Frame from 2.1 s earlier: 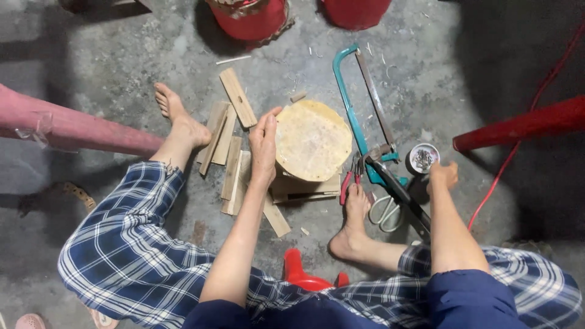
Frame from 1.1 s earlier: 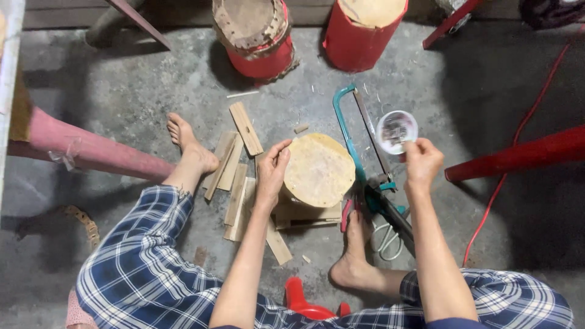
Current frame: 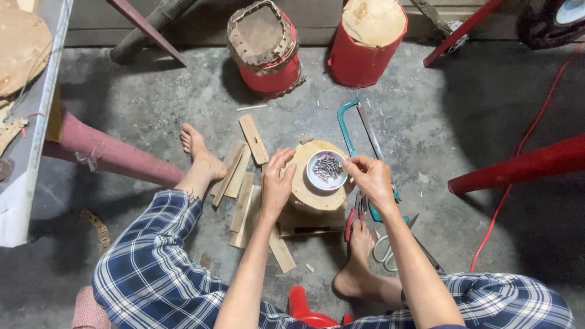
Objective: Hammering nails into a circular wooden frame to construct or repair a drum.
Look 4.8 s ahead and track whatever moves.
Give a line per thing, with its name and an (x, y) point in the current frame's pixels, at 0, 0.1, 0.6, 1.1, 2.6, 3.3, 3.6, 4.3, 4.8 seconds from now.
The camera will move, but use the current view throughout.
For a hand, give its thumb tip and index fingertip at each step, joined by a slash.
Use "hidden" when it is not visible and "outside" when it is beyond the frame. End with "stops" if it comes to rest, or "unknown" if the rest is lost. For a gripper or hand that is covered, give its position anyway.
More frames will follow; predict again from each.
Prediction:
left hand: (295, 165)/(295, 150) (295, 165)/(296, 150) (296, 164)/(298, 150) (306, 160)/(309, 142) (301, 161)/(311, 141) stops
right hand: (345, 165)/(345, 166) (344, 167)/(344, 164) (346, 162)/(344, 159) (344, 158)/(341, 156) (329, 188)/(317, 184) (335, 176)/(317, 164) (335, 175)/(318, 162) (341, 178)/(321, 169) (336, 182)/(320, 174)

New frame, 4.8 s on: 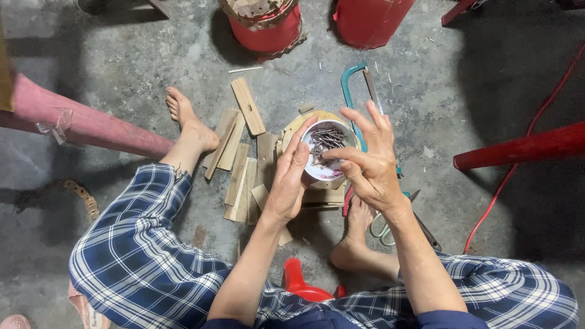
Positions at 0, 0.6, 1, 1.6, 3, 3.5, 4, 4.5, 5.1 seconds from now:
small white bowl of nails: (328, 150) (331, 150) (330, 150) (332, 151) (380, 160) (433, 166) (443, 179) stops
left hand: (302, 142)/(313, 115) (306, 143)/(317, 115) (306, 144)/(317, 116) (308, 143)/(318, 117) (335, 146)/(343, 130) (318, 136)/(319, 117) (272, 138)/(279, 115) (192, 116)/(183, 114) (191, 112)/(183, 105)
right hand: (341, 163)/(322, 153) (343, 164)/(327, 147) (338, 162)/(327, 156) (338, 162)/(323, 157) (375, 156)/(375, 161) (435, 174)/(432, 179) (456, 194)/(453, 191) (442, 145)/(455, 139) (427, 142)/(436, 135)

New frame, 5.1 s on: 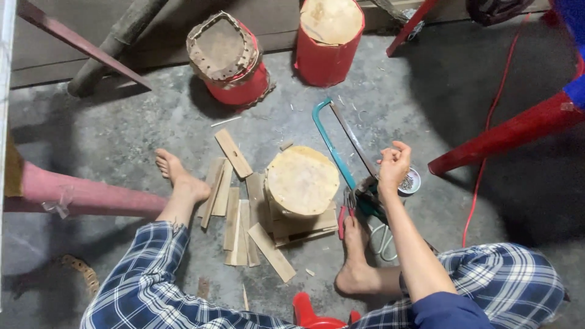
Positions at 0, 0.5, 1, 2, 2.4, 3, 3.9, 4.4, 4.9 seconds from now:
left hand: (167, 160)/(160, 154) (161, 165)/(152, 162) (179, 178)/(161, 164) (249, 161)/(242, 146) (262, 166)/(265, 160) (264, 172)/(264, 161) (270, 195)/(267, 178) (285, 193)/(267, 173) (283, 195)/(269, 172)
right hand: (388, 150)/(394, 143) (378, 140)/(384, 132) (378, 152)/(385, 145) (351, 148)/(356, 143) (340, 161)/(341, 159) (337, 168)/(338, 168) (317, 135)/(318, 135) stops

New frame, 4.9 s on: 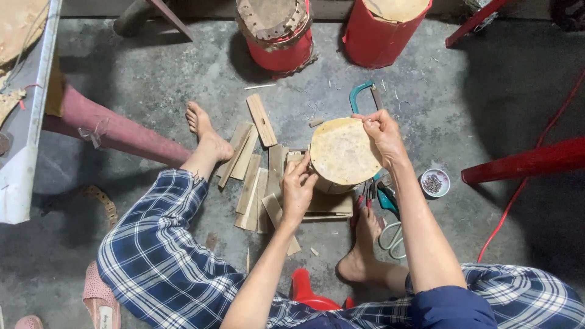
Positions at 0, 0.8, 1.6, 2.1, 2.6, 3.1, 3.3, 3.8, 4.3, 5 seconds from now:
left hand: (317, 176)/(308, 150) (322, 171)/(316, 151) (340, 185)/(338, 162) (345, 184)/(341, 172) (348, 181)/(343, 171) (347, 182)/(344, 173) (345, 182)/(344, 173) (346, 183)/(345, 175) (346, 183)/(345, 174) (341, 186)/(349, 177)
right hand: (366, 119)/(367, 119) (366, 119)/(367, 119) (365, 120)/(365, 119) (368, 120)/(368, 118) (359, 169)/(359, 161) (351, 175)/(349, 174) (352, 175)/(346, 177) (353, 174)/(348, 176) (351, 174)/(349, 178) (353, 182)/(354, 182)

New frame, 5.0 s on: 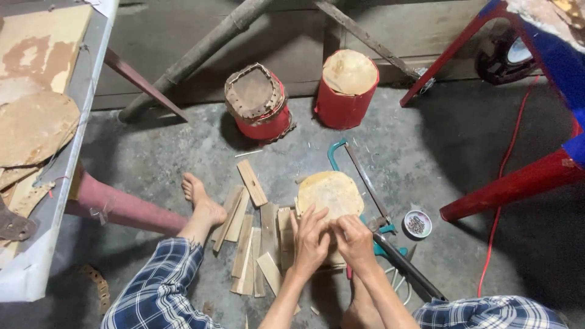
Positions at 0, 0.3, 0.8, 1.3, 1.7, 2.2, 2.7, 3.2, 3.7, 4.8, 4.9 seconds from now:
claw hammer with black handle: (402, 263) (402, 263) (402, 263) (402, 263) (408, 263) (403, 243) (415, 201) (397, 229) (388, 223) (390, 224) (391, 229)
right hand: (335, 228)/(336, 229) (335, 229)/(337, 230) (336, 226)/(332, 231) (396, 221)/(397, 219) (385, 252)/(391, 243) (388, 240)/(395, 238) (388, 209)/(395, 196) (358, 234)/(359, 222) (354, 229)/(356, 214) (354, 226)/(358, 214) (352, 228)/(354, 219)

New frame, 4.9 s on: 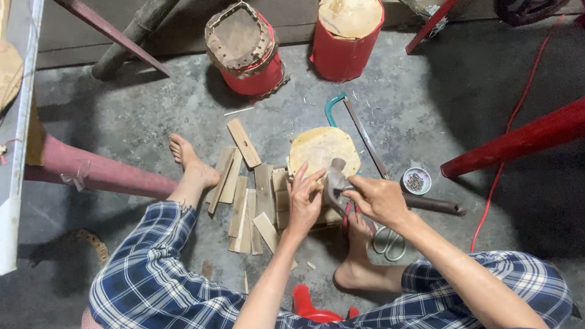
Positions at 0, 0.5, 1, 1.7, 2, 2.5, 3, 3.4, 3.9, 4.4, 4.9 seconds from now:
claw hammer with black handle: (384, 195) (405, 178) (402, 182) (375, 192) (377, 186) (377, 189) (377, 184) (374, 184) (389, 174) (395, 167) (388, 206)
left hand: (324, 188)/(323, 193) (326, 187)/(327, 182) (325, 187)/(328, 179) (321, 187)/(325, 187) (319, 187)/(325, 187) (319, 187)/(326, 185) (318, 185)/(324, 185) (319, 185)/(324, 184) (324, 192)/(327, 178) (325, 187)/(325, 183) (315, 176)/(319, 175)
right hand: (345, 191)/(349, 181) (386, 165)/(387, 158) (383, 166)/(384, 162) (344, 193)/(348, 179) (348, 187)/(352, 172) (342, 187)/(346, 176) (347, 182)/(352, 167) (343, 182)/(348, 168) (369, 163)/(374, 156) (389, 156)/(388, 154) (370, 193)/(376, 185)

